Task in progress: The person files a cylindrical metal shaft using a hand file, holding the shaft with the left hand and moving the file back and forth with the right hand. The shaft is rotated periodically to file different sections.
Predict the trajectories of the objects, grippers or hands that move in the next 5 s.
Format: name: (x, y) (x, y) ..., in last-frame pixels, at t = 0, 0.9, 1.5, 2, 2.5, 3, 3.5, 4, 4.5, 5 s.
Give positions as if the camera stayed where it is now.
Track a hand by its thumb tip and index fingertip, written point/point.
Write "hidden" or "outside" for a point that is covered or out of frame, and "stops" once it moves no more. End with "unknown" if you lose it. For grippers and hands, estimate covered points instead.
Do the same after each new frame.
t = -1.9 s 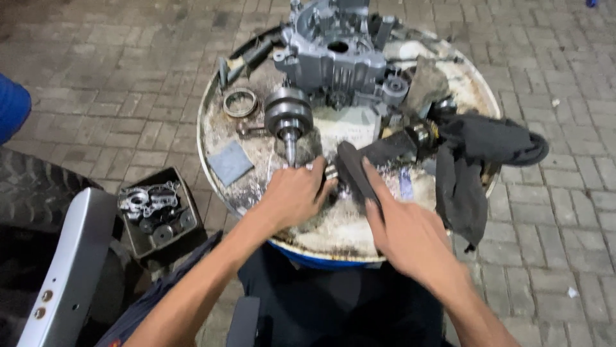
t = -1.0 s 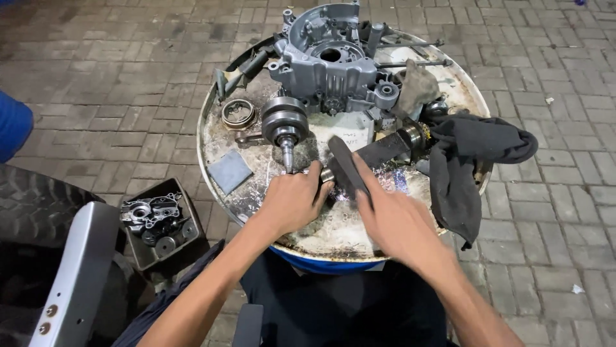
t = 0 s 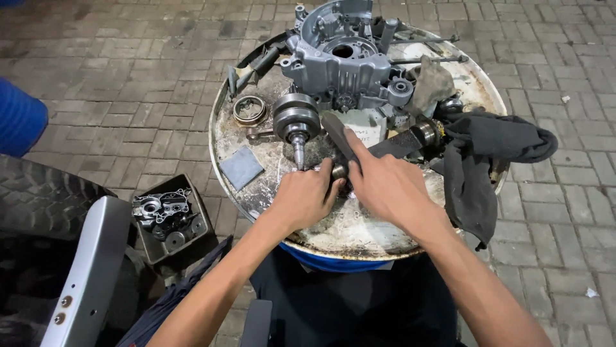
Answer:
dark long-handled file or wire brush: (344, 145) (362, 166) (355, 159) (358, 161) (369, 168) (371, 179) (369, 180) (368, 182) (367, 181) (355, 165)
right hand: (356, 165)/(348, 136) (371, 193)/(367, 149) (363, 182)/(355, 150) (370, 186)/(361, 155) (379, 193)/(377, 149) (386, 208)/(377, 173) (385, 210)/(375, 174) (376, 214)/(377, 164) (378, 213)/(370, 173) (368, 191)/(363, 155)

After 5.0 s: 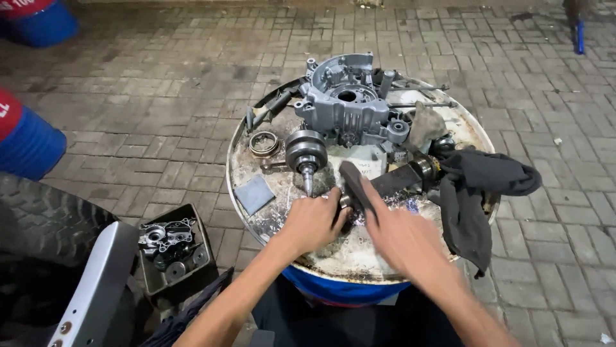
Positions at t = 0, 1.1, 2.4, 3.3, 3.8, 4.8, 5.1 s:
dark long-handled file or wire brush: (359, 193) (354, 194) (363, 197) (368, 207) (367, 206) (355, 184) (357, 191)
right hand: (371, 216)/(366, 185) (365, 218)/(359, 184) (374, 230)/(369, 201) (377, 239)/(374, 192) (379, 237)/(369, 197) (366, 203)/(359, 176) (364, 215)/(364, 176)

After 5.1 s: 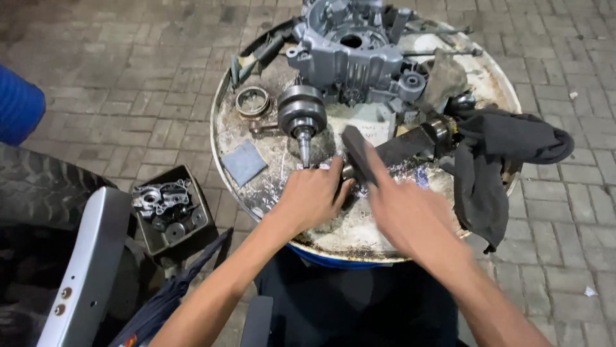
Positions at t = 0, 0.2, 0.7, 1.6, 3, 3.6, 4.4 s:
dark long-handled file or wire brush: (362, 161) (351, 139) (433, 178) (427, 167) (361, 143) (361, 147) (358, 147)
left hand: (351, 179)/(339, 164) (351, 180)/(336, 171) (352, 181)/(338, 163) (354, 187)/(340, 164) (347, 184)/(334, 174) stops
right hand: (369, 189)/(371, 143) (359, 160)/(357, 120) (452, 207)/(451, 162) (430, 203)/(442, 170) (376, 171)/(368, 135) (378, 179)/(372, 145) (373, 179)/(368, 141)

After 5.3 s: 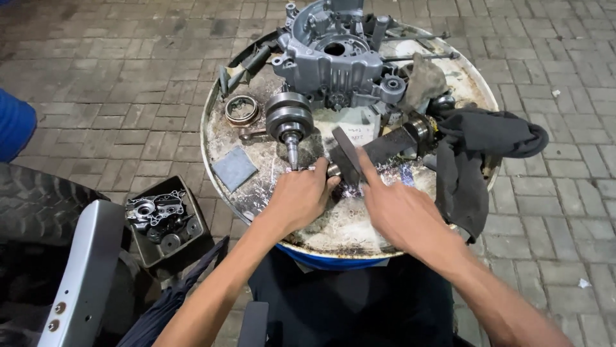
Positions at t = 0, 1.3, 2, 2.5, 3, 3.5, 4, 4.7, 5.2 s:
dark long-handled file or wire brush: (351, 161) (352, 161) (348, 159) (353, 164) (352, 163) (371, 142) (341, 154) stops
right hand: (371, 194)/(360, 157) (369, 192)/(361, 154) (367, 191)/(359, 153) (373, 201)/(367, 163) (370, 199)/(361, 161) (385, 176)/(377, 141) (352, 186)/(341, 141) (351, 191)/(341, 146) (350, 184)/(340, 141)

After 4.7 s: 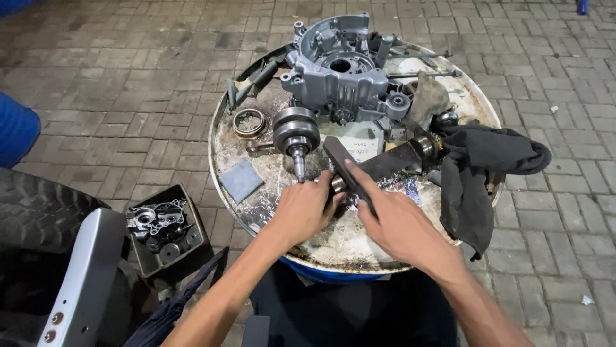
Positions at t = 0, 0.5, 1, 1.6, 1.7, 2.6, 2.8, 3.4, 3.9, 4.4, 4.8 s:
dark long-handled file or wire brush: (348, 171) (347, 168) (340, 160) (357, 180) (367, 193) (354, 175) (356, 179) (342, 159) (346, 164) (350, 168) (361, 187)
right hand: (358, 206)/(348, 161) (357, 199)/(347, 156) (351, 194)/(340, 159) (374, 210)/(357, 173) (391, 229)/(368, 187) (366, 203)/(350, 158) (366, 206)/(352, 158) (354, 189)/(344, 153) (357, 196)/(347, 159) (358, 197)/(350, 154) (371, 220)/(360, 172)

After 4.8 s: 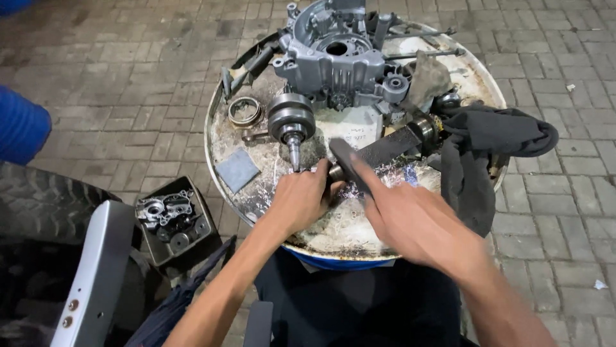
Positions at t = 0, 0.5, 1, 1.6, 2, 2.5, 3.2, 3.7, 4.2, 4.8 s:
dark long-handled file or wire brush: (355, 173) (366, 182) (372, 189) (360, 171) (369, 192) (372, 183) (344, 158) (346, 158) (349, 162) (430, 159)
right hand: (365, 206)/(354, 157) (382, 214)/(367, 165) (398, 229)/(381, 191) (373, 211)/(363, 172) (388, 235)/(371, 180) (387, 222)/(373, 173) (354, 191)/(346, 145) (359, 196)/(347, 156) (355, 196)/(352, 148) (442, 195)/(444, 148)

